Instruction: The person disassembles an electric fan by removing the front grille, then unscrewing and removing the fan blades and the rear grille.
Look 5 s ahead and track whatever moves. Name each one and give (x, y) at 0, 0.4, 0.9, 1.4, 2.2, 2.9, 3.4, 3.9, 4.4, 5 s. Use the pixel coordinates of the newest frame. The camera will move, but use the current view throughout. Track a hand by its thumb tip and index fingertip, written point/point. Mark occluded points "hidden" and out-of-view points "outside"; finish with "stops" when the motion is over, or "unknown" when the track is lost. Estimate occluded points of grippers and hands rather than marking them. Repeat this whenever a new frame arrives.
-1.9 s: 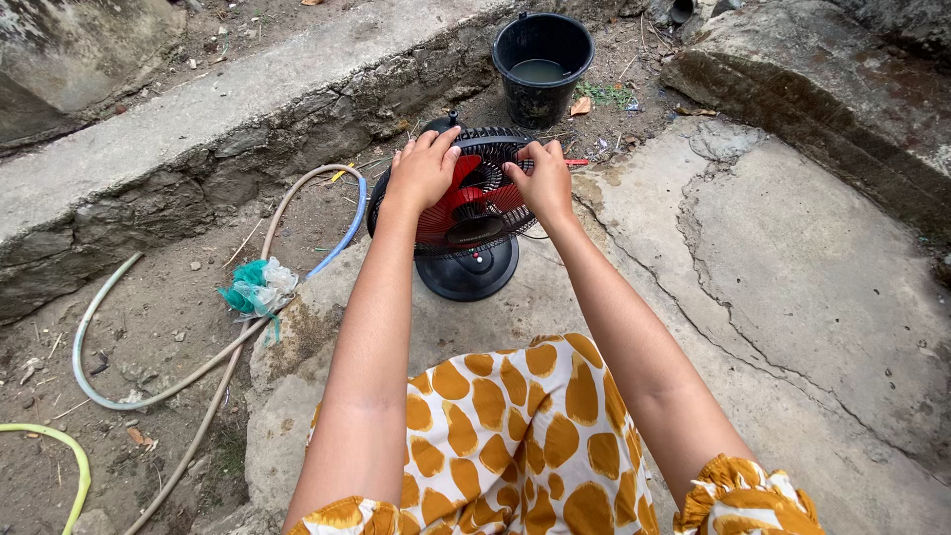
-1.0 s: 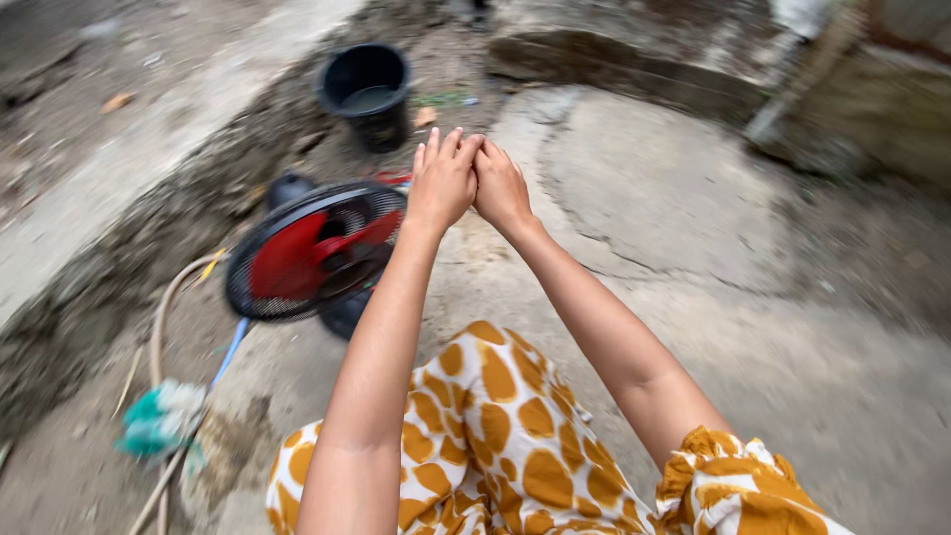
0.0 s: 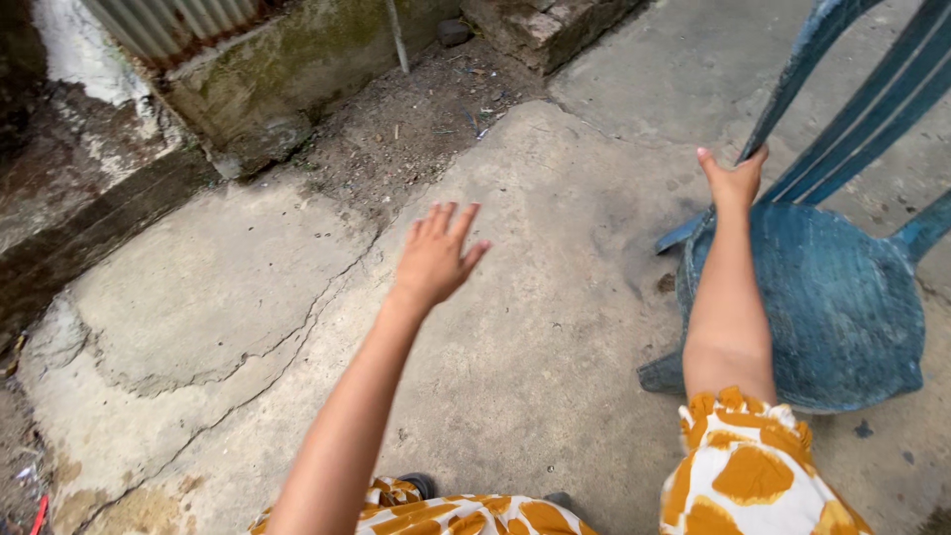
black electric fan with red blades: outside outside outside outside outside outside outside outside (104, 317) (95, 313)
blue plastic chair: (825, 260) (686, 197) (207, 236) (139, 379) (170, 366) (170, 366) (170, 366) (170, 366) (170, 366) (199, 472)
black wire front fan grille: outside outside outside outside outside outside outside outside (134, 307) (139, 299)
left hand: (491, 241)/(475, 201) (303, 235)/(280, 209) outside outside outside outside unknown
right hand: (700, 147)/(769, 128) (633, 92)/(636, 79) outside outside outside outside outside (53, 386)/(3, 335) (169, 330)/(127, 305) (206, 324)/(222, 299)

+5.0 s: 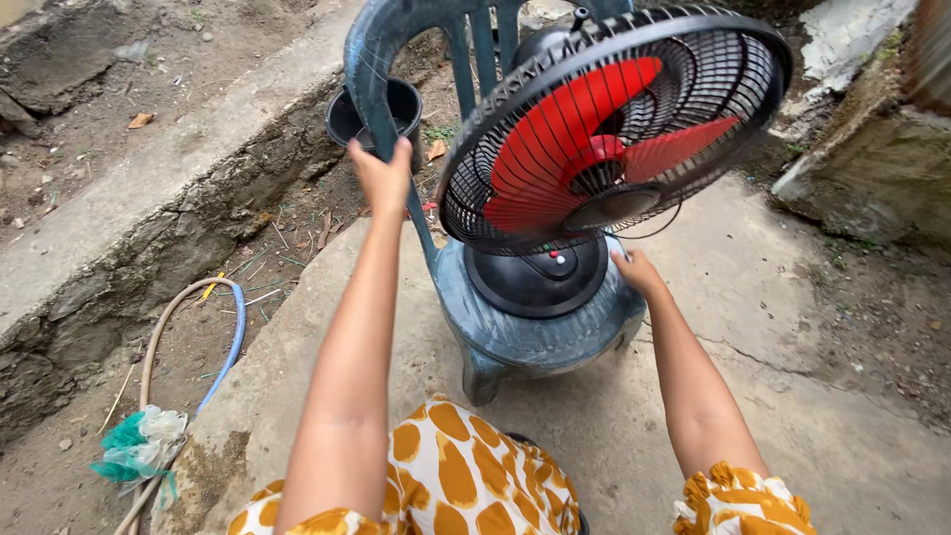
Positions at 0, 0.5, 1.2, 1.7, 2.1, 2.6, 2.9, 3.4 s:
black electric fan with red blades: (587, 163) (602, 165) (385, 208) (377, 197) (360, 194) (357, 190) (353, 187) (371, 180)
blue plastic chair: (483, 290) (474, 290) (359, 338) (369, 352) stops
black wire front fan grille: (609, 186) (626, 203) (399, 243) (392, 226) (368, 225) (360, 226) (363, 222) (385, 207)
left hand: (402, 139)/(352, 138) (387, 173)/(380, 170) (233, 221)/(244, 217) (168, 175)/(169, 174) (352, 89)/(334, 48) (380, 73)/(371, 68) (374, 66)/(369, 71) (344, 77)/(336, 54)
right hand: (606, 244)/(626, 242) (595, 243)/(604, 262) (474, 255)/(486, 266) (520, 175)/(521, 174) (405, 108)/(417, 97) (384, 107)/(410, 99) (389, 106)/(412, 102) (420, 86)/(444, 82)

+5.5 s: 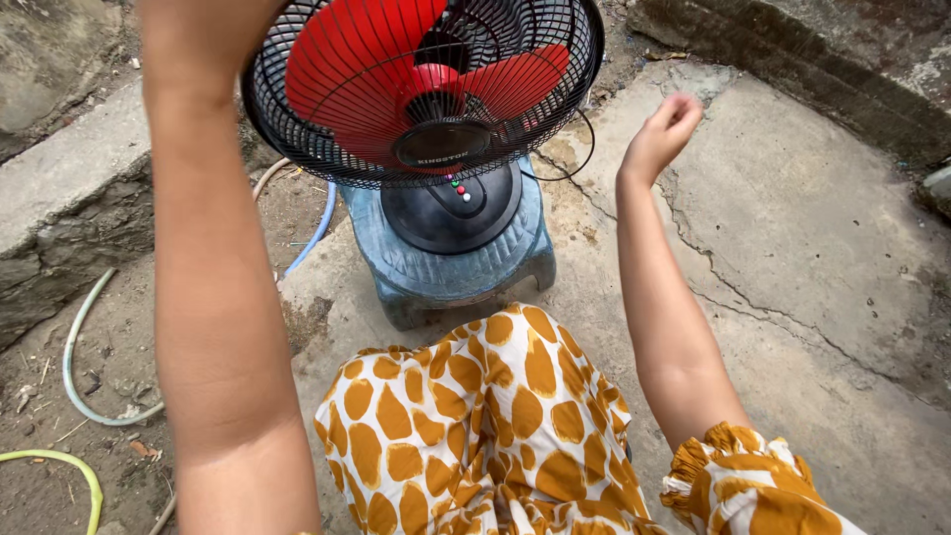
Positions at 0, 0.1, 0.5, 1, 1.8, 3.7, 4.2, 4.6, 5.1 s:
black electric fan with red blades: hidden (437, 99) (400, 109) (423, 97) (711, 142) hidden (678, 174) (702, 167) (717, 162)
blue plastic chair: (438, 267) (438, 267) (452, 264) (474, 255) (591, 271) (584, 296) (584, 296) (584, 296) (598, 286)
black wire front fan grille: hidden (439, 125) (402, 151) (413, 145) (676, 192) hidden (688, 180) (692, 192) (694, 199)
right hand: (673, 94)/(666, 97) (630, 130)/(628, 137) (530, 188)/(554, 199) (571, 190)/(578, 200) (717, 267)/(705, 280) unknown

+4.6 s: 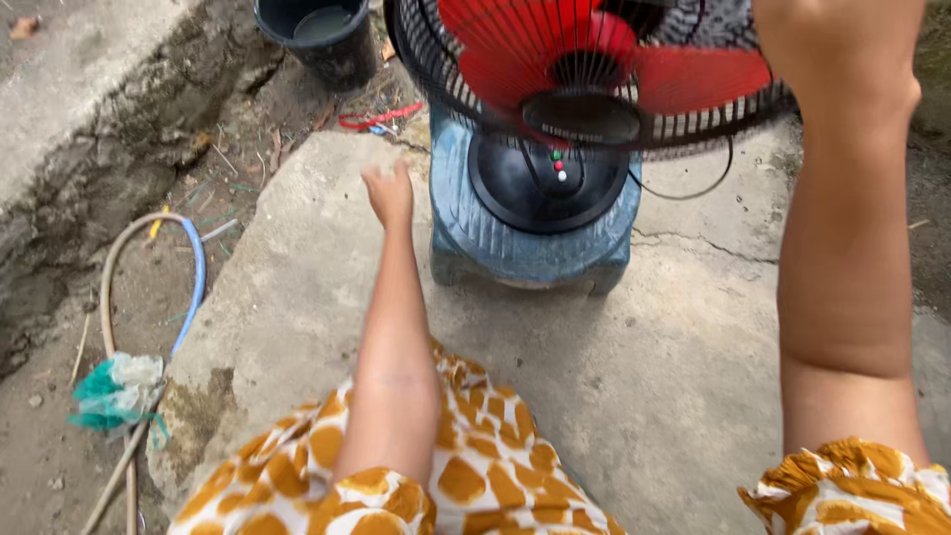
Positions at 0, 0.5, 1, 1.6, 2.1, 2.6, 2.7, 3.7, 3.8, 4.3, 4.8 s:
black electric fan with red blades: (590, 93) (591, 87) (571, 70) (751, 143) (722, 129) (725, 44) (725, 44) (726, 21) (723, 20) (730, 50) (748, 62)
blue plastic chair: (532, 245) (539, 234) (543, 227) (588, 260) (584, 258) (597, 258) stops
black wire front fan grille: (589, 119) (584, 128) (559, 121) (757, 205) (702, 176) (696, 88) (696, 88) (700, 57) (699, 56) (686, 81) (718, 97)
left hand: (401, 159)/(374, 165) (475, 218)/(450, 210) (466, 188)/(446, 208) (530, 191)/(507, 200) (526, 188)/(504, 199) outside outside (871, 66)/outside (855, 67)/outside (802, 88)/(807, 28) outside

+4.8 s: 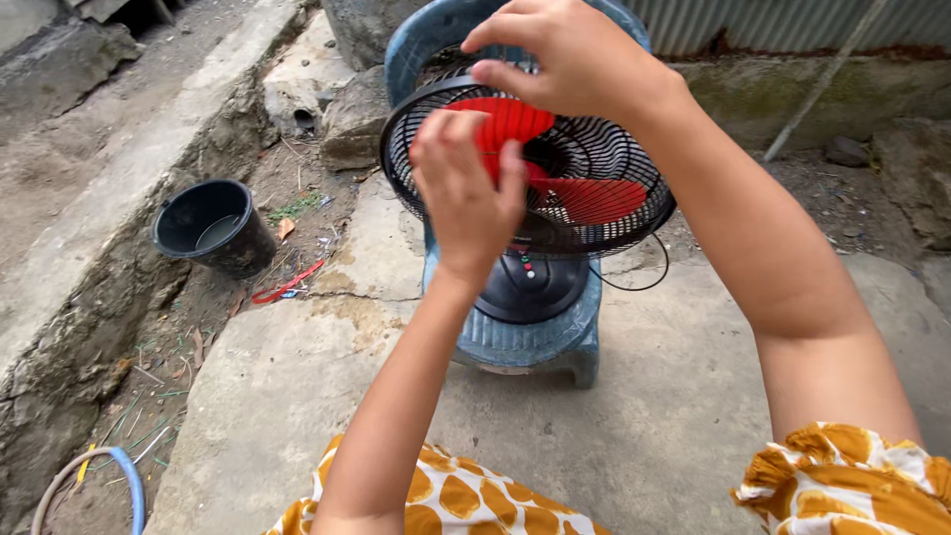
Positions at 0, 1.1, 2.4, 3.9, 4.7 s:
black electric fan with red blades: (532, 190) (527, 199) (524, 172) (512, 181) (521, 179)
black wire front fan grille: (528, 211) (510, 215) (515, 197) (503, 210) (515, 204)
left hand: (516, 150)/(479, 114) (485, 171)/(440, 155) (658, 188)/(648, 169) (648, 206)/(653, 180) (664, 221)/(672, 182)
right hand: (480, 82)/(476, 53) (457, 80)/(458, 66) (668, 179)/(654, 114) (670, 215)/(676, 163) (669, 213)/(688, 165)

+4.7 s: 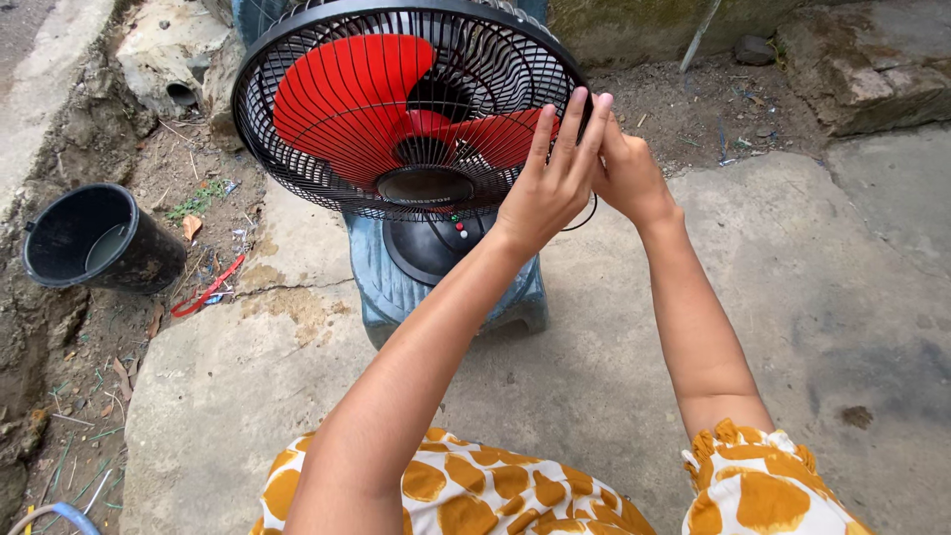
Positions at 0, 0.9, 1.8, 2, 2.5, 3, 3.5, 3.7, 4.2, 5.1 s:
black electric fan with red blades: (423, 137) (424, 139) (428, 142) (431, 145) (432, 147) (445, 137) (449, 137) stops
black wire front fan grille: (423, 166) (422, 173) (431, 172) (436, 175) (438, 178) (444, 182) (461, 174) (451, 177) (463, 167) (436, 344)
left hand: (580, 160)/(581, 116) (577, 194)/(584, 165) (482, 220)/(483, 208) (468, 222)/(477, 214) (461, 226)/(472, 217) (464, 229)/(471, 228) (436, 228)/(442, 224) (379, 224)/(390, 217) (385, 215)/(397, 213) (326, 229)/(350, 230)
right hand: (587, 150)/(597, 94) (588, 139)/(603, 96) (527, 193)/(533, 175) (523, 198)/(527, 183) (505, 207)/(511, 195) (510, 198)/(518, 180) (517, 204)/(516, 195) (505, 211)/(496, 211) (423, 215)/(419, 207) (508, 247)/(455, 283)

